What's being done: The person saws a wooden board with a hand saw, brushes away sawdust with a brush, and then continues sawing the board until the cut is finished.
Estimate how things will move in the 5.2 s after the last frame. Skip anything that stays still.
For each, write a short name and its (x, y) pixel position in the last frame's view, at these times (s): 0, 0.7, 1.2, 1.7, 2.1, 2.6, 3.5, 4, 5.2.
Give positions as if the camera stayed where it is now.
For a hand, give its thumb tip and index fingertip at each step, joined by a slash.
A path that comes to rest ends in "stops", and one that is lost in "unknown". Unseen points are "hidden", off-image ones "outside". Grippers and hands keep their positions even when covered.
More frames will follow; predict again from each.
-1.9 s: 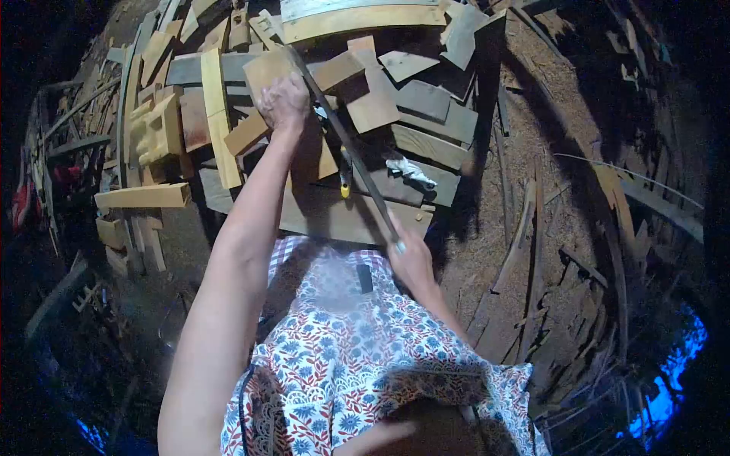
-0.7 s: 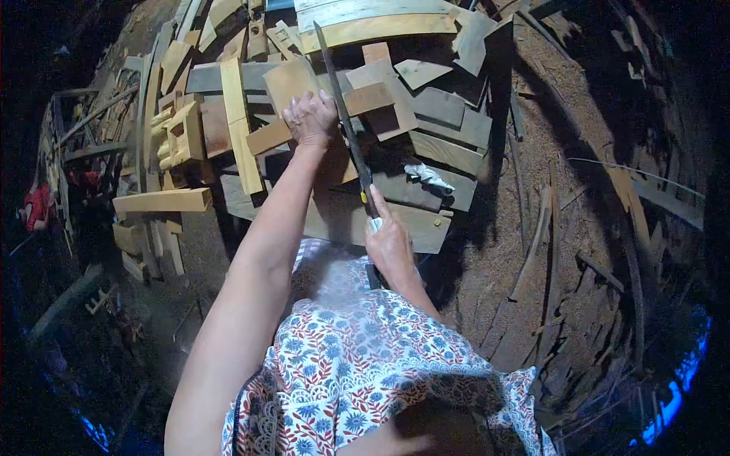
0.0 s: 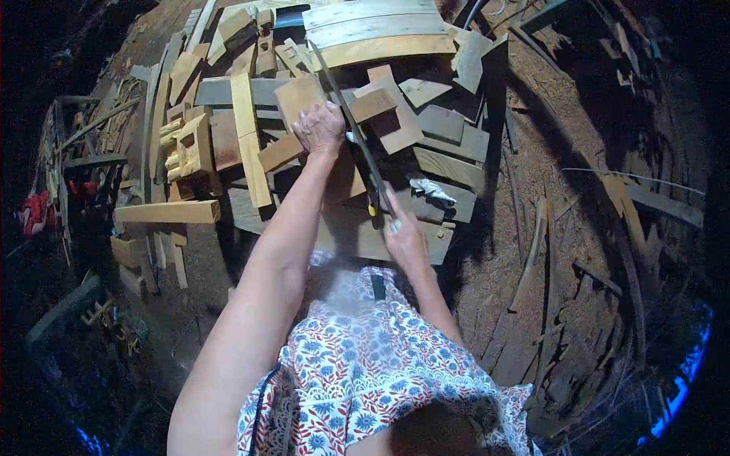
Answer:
hand saw: (356, 135) (377, 176) (374, 164) (353, 122) (369, 155) (382, 186) (393, 197) (376, 169) (386, 196)
narrow brown wooden board: (326, 129) (327, 128) (326, 128) (328, 133) (325, 129) (327, 128) (328, 136) (333, 140) (335, 142)
left hand: (329, 104)/(323, 115) (329, 106)/(323, 114) (329, 104)/(325, 115) (332, 110)/(328, 119) (328, 105)/(324, 116) (328, 105)/(321, 113) (331, 111)/(325, 120) (337, 118)/(330, 124) (341, 127)/(332, 122)
right hand: (390, 228)/(394, 193) (411, 273)/(413, 241) (413, 256)/(413, 224) (383, 220)/(384, 188) (405, 250)/(406, 217) (417, 280)/(418, 248) (432, 295)/(437, 264) (417, 260)/(416, 227) (416, 295)/(421, 260)

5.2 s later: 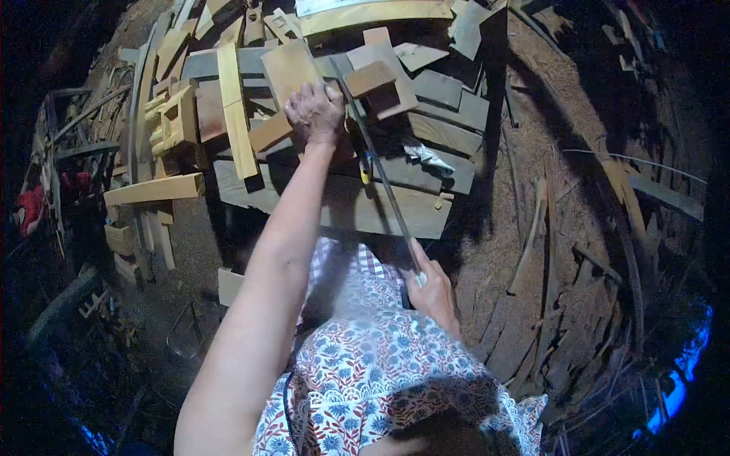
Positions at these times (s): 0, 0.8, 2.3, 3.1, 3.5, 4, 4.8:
hand saw: (376, 160) (361, 126) (362, 123) (386, 151) (360, 113) (370, 130) (376, 135)
left hand: (329, 90)/(319, 85) (334, 98)/(324, 94) (321, 79)/(316, 86) stops
right hand: (411, 269)/(416, 230) (392, 234)/(396, 196) (408, 224)/(407, 185) (435, 262)/(436, 225) (414, 221)/(411, 185) (419, 236)/(417, 197) (423, 239)/(419, 202)

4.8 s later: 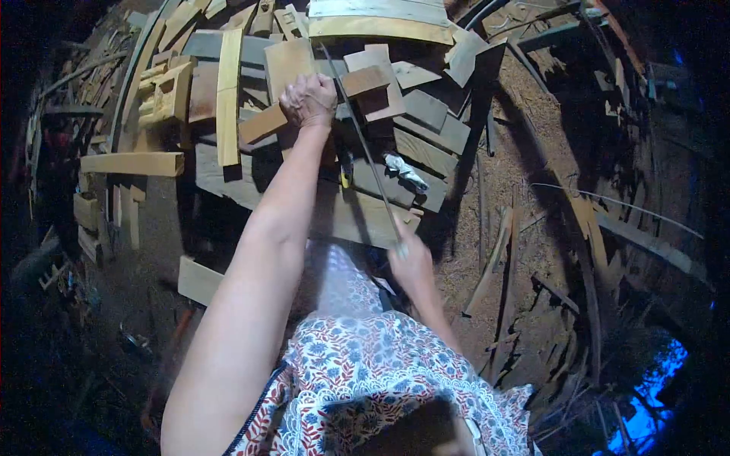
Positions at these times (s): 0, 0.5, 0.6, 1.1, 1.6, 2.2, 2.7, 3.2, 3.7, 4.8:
hand saw: (364, 142) (371, 171) (359, 133) (378, 154) (356, 134) (357, 138) (350, 115) (359, 146) (364, 159) (373, 159)
right hand: (395, 247)/(395, 212) (399, 269)/(399, 235) (391, 238)/(393, 203) (415, 254)/(416, 219) (388, 235)/(390, 199) (392, 243)/(391, 207) (382, 225)/(383, 191) (386, 241)/(388, 207) (389, 261)/(392, 228) (412, 265)/(414, 227)

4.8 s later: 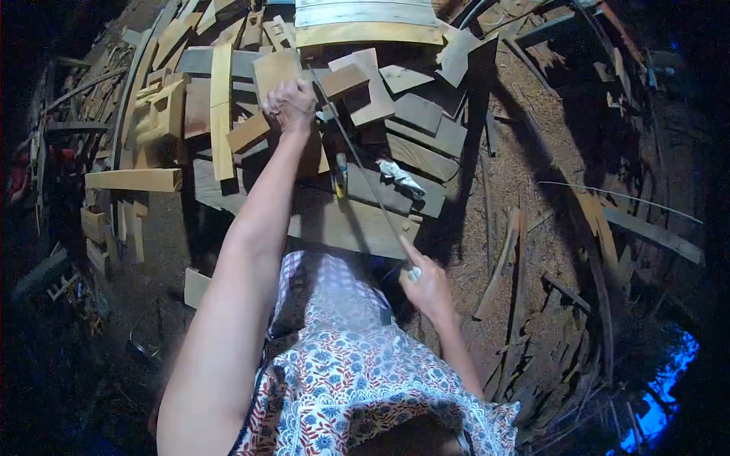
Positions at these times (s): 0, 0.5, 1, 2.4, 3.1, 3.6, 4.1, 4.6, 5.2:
hand saw: (362, 168) (346, 139) (338, 121) (347, 150) (344, 144) (345, 147) (346, 143) (330, 114) (329, 114)
right hand: (406, 274)/(406, 236) (386, 248)/(387, 215) (381, 249)/(383, 211) (393, 272)/(395, 234) (379, 252)/(382, 213) (378, 251)/(380, 215) (381, 246)/(384, 209) (358, 217)/(362, 183) (366, 221)/(367, 185)

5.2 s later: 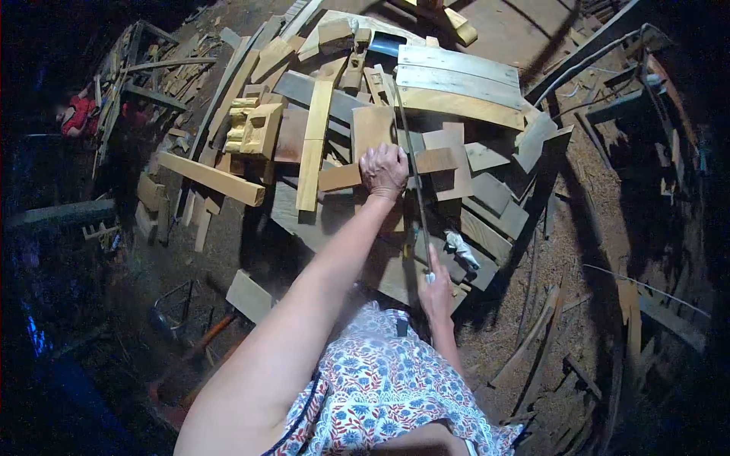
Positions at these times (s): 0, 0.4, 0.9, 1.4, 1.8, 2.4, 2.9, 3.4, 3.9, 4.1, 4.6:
hand saw: (416, 182) (416, 181) (419, 185) (430, 218) (425, 211) (425, 213) (426, 229) (423, 213) (418, 203) stops
left hand: (400, 152)/(394, 157) (399, 151)/(394, 157) (398, 151)/(395, 158) (395, 146)/(390, 152) (394, 144)/(388, 150) (394, 143)/(388, 150) (396, 143)/(391, 152) (395, 143)/(390, 151) (394, 149)/(388, 152) (389, 157)/(380, 148) (389, 171)/(392, 151)
right hand: (425, 284)/(434, 255) (423, 283)/(434, 253) (426, 289)/(435, 259) (443, 315)/(452, 284) (438, 314)/(449, 281) (439, 310)/(448, 277) (436, 324)/(446, 292) (432, 314)/(441, 282) (421, 301)/(433, 272) (426, 299)/(437, 272) (420, 301)/(433, 272)

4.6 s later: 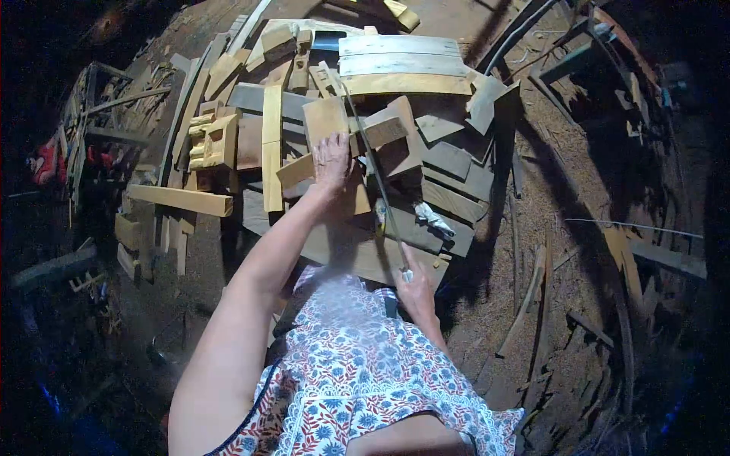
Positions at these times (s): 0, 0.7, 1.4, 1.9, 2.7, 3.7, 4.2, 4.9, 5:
hand saw: (379, 177) (375, 195) (376, 229) (379, 237) (379, 224) (364, 168) (340, 148) (372, 122) (376, 123)
narrow brown wooden board: (341, 152) (342, 167) (338, 211) (341, 204) (341, 204) (314, 122) (312, 135) stops
thick pale wooden block: (398, 138) (398, 138) (398, 138) (395, 133) (453, 130) stops
left hand: (346, 156)/(345, 136) (346, 178)/(341, 147) (353, 186)/(348, 158) (416, 133)/(372, 116) (335, 160)/(319, 136) (302, 141)/(291, 124) (310, 110)/(309, 114) (319, 110)/(306, 115) (324, 110)/(311, 113)
right hand: (400, 275)/(406, 243) (406, 297)/(411, 264) (404, 323)/(411, 291) (405, 321)/(411, 290) (417, 313)/(419, 283) (384, 222)/(384, 194) (374, 228)/(377, 198) (408, 247)/(408, 211) (406, 246)/(407, 210)

